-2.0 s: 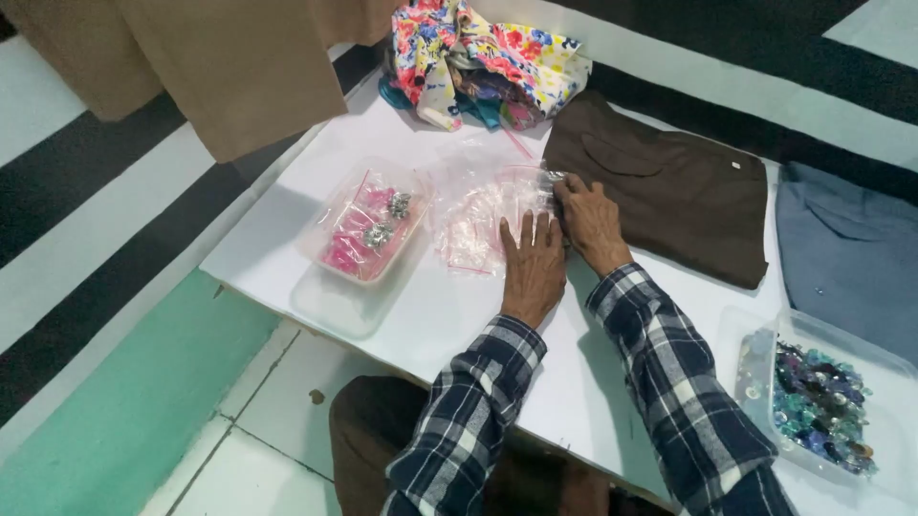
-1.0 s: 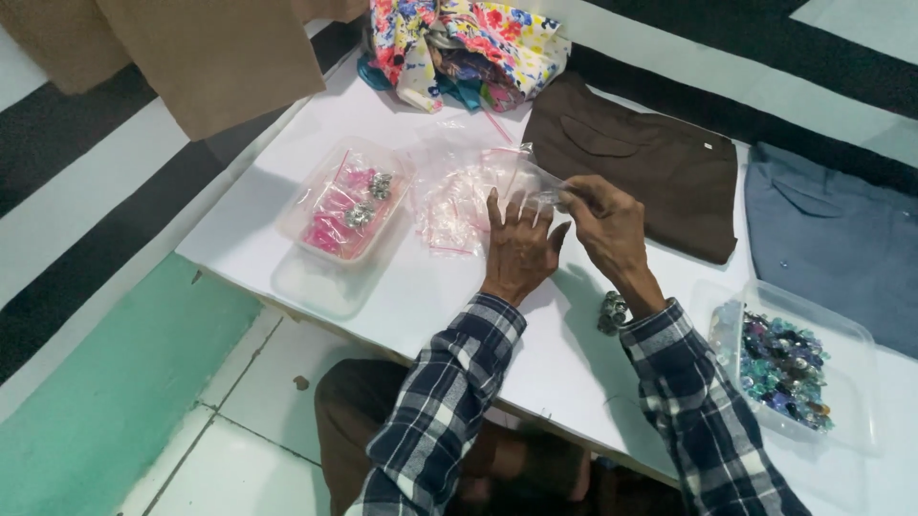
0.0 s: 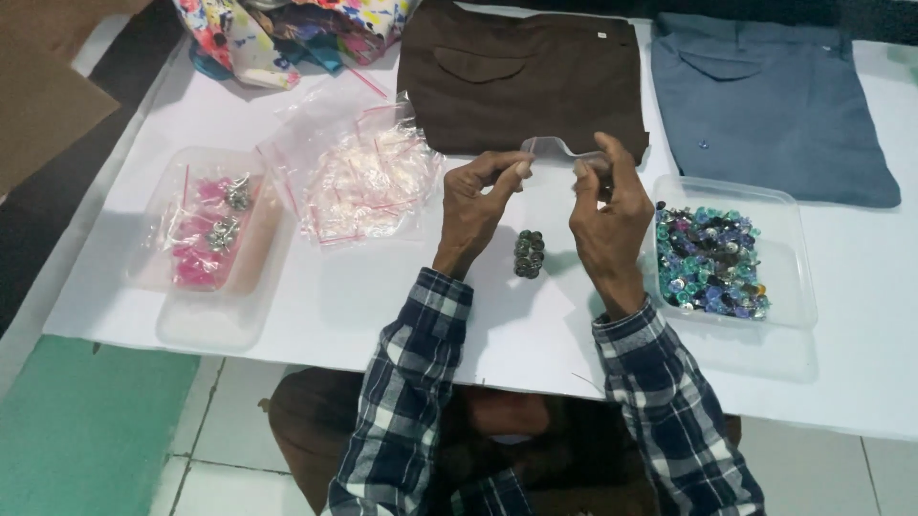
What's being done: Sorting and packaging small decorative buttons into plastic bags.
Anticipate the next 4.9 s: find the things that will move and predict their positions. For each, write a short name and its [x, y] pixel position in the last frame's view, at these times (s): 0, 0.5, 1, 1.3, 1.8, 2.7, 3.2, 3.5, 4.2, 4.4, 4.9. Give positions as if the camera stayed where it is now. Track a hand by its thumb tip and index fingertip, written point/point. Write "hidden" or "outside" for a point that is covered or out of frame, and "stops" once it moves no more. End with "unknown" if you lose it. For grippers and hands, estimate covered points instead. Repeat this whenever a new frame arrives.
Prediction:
small clear zip bag: [561, 151] [538, 146] [524, 152] [531, 160] [540, 147] [535, 216] [499, 224] [509, 236] [517, 235] [516, 237] [505, 226]
pinch of silver buttons: [535, 244] [535, 244] [535, 244] [535, 244] [535, 244] [535, 244] [535, 244] [540, 251] [528, 213] [526, 218] hidden
left hand: [529, 166]/[532, 153] [531, 171]/[540, 164] [550, 182]/[552, 179] [535, 185]/[538, 179] [546, 195]/[549, 186] [513, 209]/[524, 199] [478, 204]/[481, 209] [490, 215]/[495, 215] [509, 209]/[506, 209] [515, 213]/[512, 223] [502, 212]/[505, 206]
right hand: [585, 164]/[597, 135] [532, 189]/[538, 160] [562, 185]/[566, 164] [564, 189]/[561, 179] [561, 193]/[564, 173] [542, 244]/[536, 230] [552, 249]/[546, 225] [549, 252]/[536, 232] [537, 224]/[531, 207] [540, 225]/[527, 212] [541, 283]/[538, 260]

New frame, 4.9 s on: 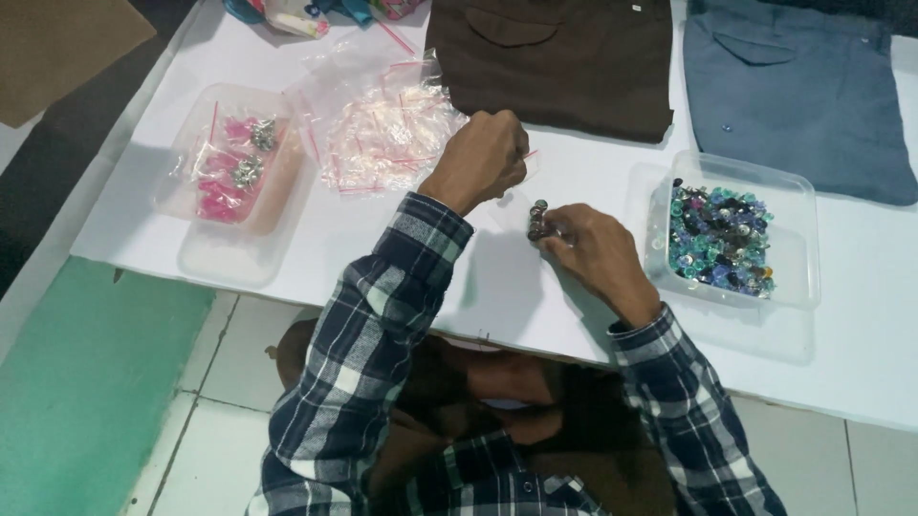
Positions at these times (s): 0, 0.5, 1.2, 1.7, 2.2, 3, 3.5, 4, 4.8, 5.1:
small clear zip bag: [518, 178] [525, 181] [534, 186] [520, 188] [495, 169] [522, 194] [506, 184] [508, 185] [526, 199] [529, 197]
pinch of silver buttons: [545, 229] [557, 226] [553, 161] [538, 166] hidden hidden hidden hidden hidden hidden
pinch of silver buttons: [538, 209] [538, 209] [538, 209] [538, 209] [537, 214] [537, 158] hidden hidden hidden hidden
pinch of silver buttons: [534, 231] [534, 231] [534, 231] [534, 231] [534, 231] [534, 231] [534, 231] [545, 224] [546, 167] [548, 163]
left hand: [516, 163]/[520, 158] [522, 172]/[526, 171] [545, 162]/[541, 158] [527, 162]/[525, 164] [482, 146]/[494, 153] [526, 164]/[523, 163] [510, 148]/[503, 155] [513, 155]/[515, 155] [540, 166]/[538, 168] [545, 164]/[545, 170]
right hand: [549, 238]/[547, 216] [558, 229]/[555, 213] [562, 166]/[562, 153] [548, 188]/[539, 184] [556, 212]/[530, 197] [548, 166]/[534, 162] [557, 179]/[550, 162] [551, 223]/[540, 213] [541, 173]/[538, 160] [553, 169]/[546, 158]

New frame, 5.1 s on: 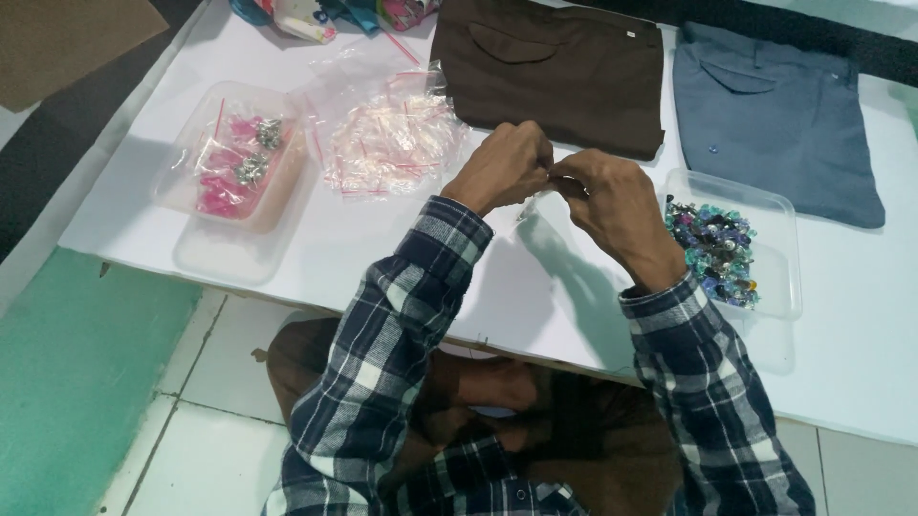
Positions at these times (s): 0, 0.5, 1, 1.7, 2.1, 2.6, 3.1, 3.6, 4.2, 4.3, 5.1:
small clear zip bag: [532, 206] [535, 196] [543, 202] [535, 206] [476, 176] [319, 161] [240, 193] [235, 207] [200, 193] stops
left hand: [550, 175]/[549, 181] [539, 170]/[542, 173] [556, 185]/[562, 168] [543, 180]/[554, 182] [457, 150]/[461, 147] [229, 131]/[216, 107] [175, 174]/[160, 148] [205, 187]/[203, 185] [354, 140]/[352, 135] [467, 172]/[466, 162] [684, 231]/[697, 225]
right hand: [558, 180]/[551, 170] [564, 183]/[559, 157] [565, 185]/[565, 177] [558, 186]/[556, 184] [476, 198]/[472, 182] [306, 154]/[314, 136] [217, 210]/[210, 193] [234, 226]/[239, 209] [469, 179]/[478, 163] [592, 177]/[591, 165] [730, 232]/[730, 222]

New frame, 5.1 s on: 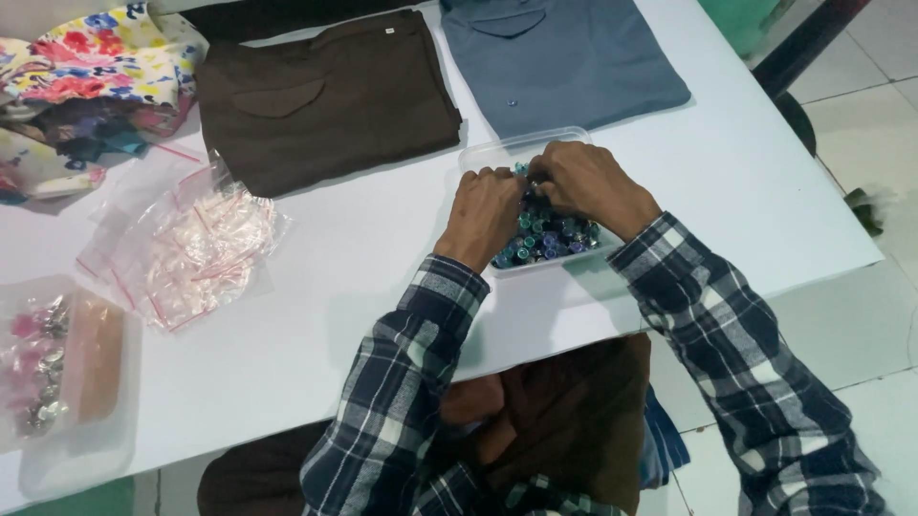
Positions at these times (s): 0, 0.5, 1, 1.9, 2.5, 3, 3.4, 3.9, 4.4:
left hand: [508, 203]/[517, 192] [520, 196]/[516, 192] [516, 197]/[530, 169] [507, 200]/[523, 185] [507, 199]/[519, 189] [520, 196]/[531, 181] [522, 197]/[532, 184] stops
right hand: [541, 188]/[540, 177] [551, 179]/[544, 177] [556, 178]/[548, 180] [575, 171]/[557, 176] [567, 205]/[566, 202] [543, 186]/[526, 187] [554, 172]/[543, 183] [577, 191]/[569, 191] [570, 210]/[559, 199]

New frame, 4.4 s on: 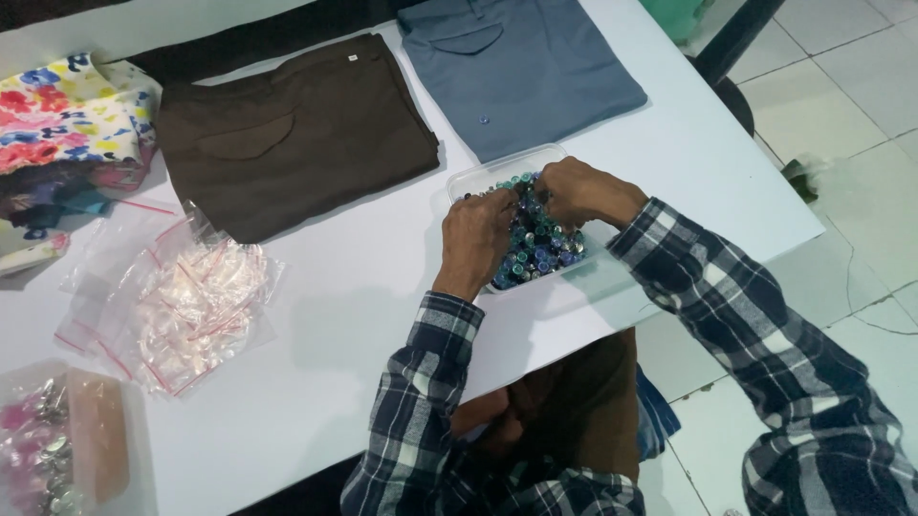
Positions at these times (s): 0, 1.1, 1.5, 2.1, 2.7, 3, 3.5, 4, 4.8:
right hand: [557, 218]/[544, 208] [543, 193]/[527, 188] [549, 215]/[547, 216] [545, 220]/[545, 214] [541, 206]/[524, 203] [540, 202]/[526, 196] [545, 190]/[533, 191] [547, 186]/[526, 184] [546, 195]/[541, 193]

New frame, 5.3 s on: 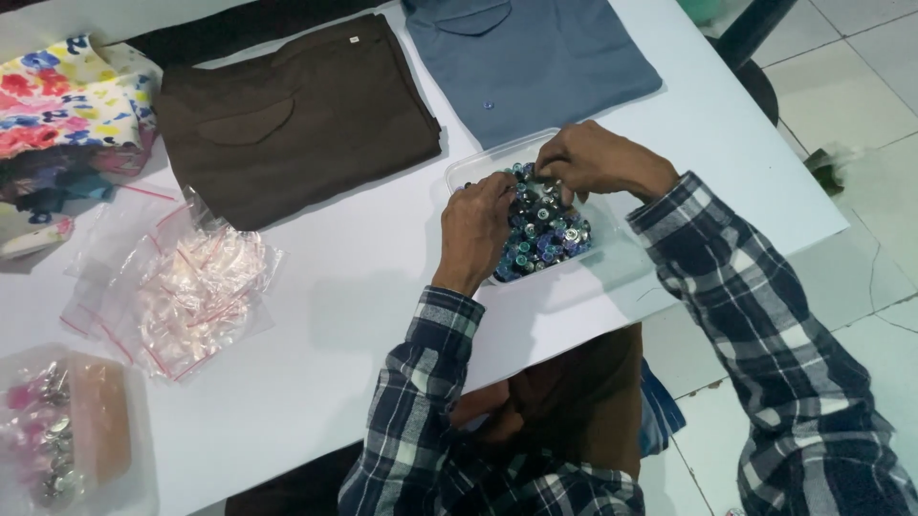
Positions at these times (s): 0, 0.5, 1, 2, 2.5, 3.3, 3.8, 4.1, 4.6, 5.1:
small shiny button: hidden hidden hidden hidden hidden hidden hidden hidden [525, 187] [367, 280]
left hand: [506, 196]/[514, 185] [505, 197]/[514, 185] [506, 197]/[515, 184] [501, 196]/[509, 183] [506, 197]/[512, 187] [513, 211]/[515, 214] [510, 210]/[514, 211] [509, 210]/[515, 210] [517, 197]/[518, 188] [352, 279]/[348, 274]
right hand: [548, 175]/[532, 172] [558, 183]/[532, 181] [555, 187]/[536, 185] [565, 168]/[543, 170] [577, 184]/[549, 196] [562, 180]/[557, 184] [555, 184]/[550, 180] [537, 189]/[532, 183] [538, 189]/[526, 180] [372, 278]/[371, 274]

